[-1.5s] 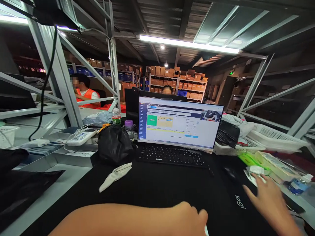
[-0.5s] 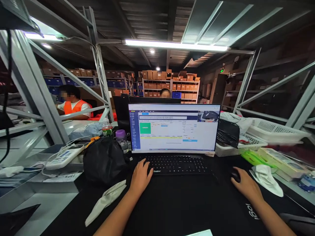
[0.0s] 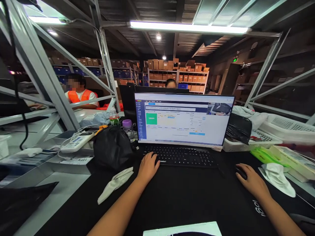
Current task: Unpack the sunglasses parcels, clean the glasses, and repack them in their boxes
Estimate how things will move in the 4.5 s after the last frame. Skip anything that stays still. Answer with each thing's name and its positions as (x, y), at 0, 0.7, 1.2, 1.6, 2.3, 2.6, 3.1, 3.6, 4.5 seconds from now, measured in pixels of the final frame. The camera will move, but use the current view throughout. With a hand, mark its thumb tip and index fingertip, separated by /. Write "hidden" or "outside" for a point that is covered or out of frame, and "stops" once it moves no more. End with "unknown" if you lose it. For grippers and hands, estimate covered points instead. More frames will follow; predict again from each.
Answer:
right hand: (237, 171)/(235, 165) (237, 172)/(235, 165) (236, 172)/(235, 166) (237, 172)/(236, 165) (239, 170)/(239, 164) (240, 170)/(240, 164) (240, 170)/(239, 165) (239, 170)/(240, 163) (242, 171)/(244, 164)

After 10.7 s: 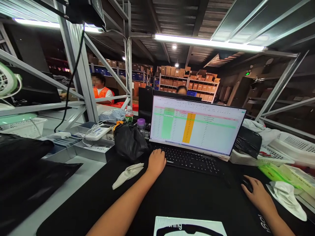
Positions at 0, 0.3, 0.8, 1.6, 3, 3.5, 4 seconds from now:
black plastic parcel with white label: (131, 142) (127, 140) (144, 130) (177, 167) (161, 173) (126, 158) (126, 158)
black computer mouse: (248, 185) (247, 183) (250, 182) (254, 186) stops
left hand: (165, 158)/(163, 153) (149, 152)/(147, 145) (122, 127)/(122, 122) (166, 145)/(166, 142) (143, 149)/(146, 150) (114, 138)/(108, 138) (172, 167)/(174, 161)
right hand: (243, 183)/(244, 176) (243, 183)/(244, 175) (244, 180)/(248, 172) outside unknown

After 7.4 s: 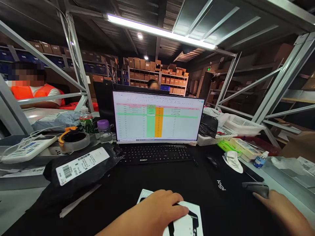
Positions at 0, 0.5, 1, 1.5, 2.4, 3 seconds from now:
white Wakening sunglasses box: (172, 216) (168, 204) stops
gray handheld barcode scanner: (261, 191) (265, 196) stops
left hand: outside/(190, 215) (145, 163)/(145, 155) (138, 160)/(134, 154) stops
right hand: (253, 189)/(257, 189) (209, 161)/(210, 153) (210, 160)/(209, 154) (211, 161)/(209, 155) (180, 158)/(181, 154) (209, 159)/(211, 154)

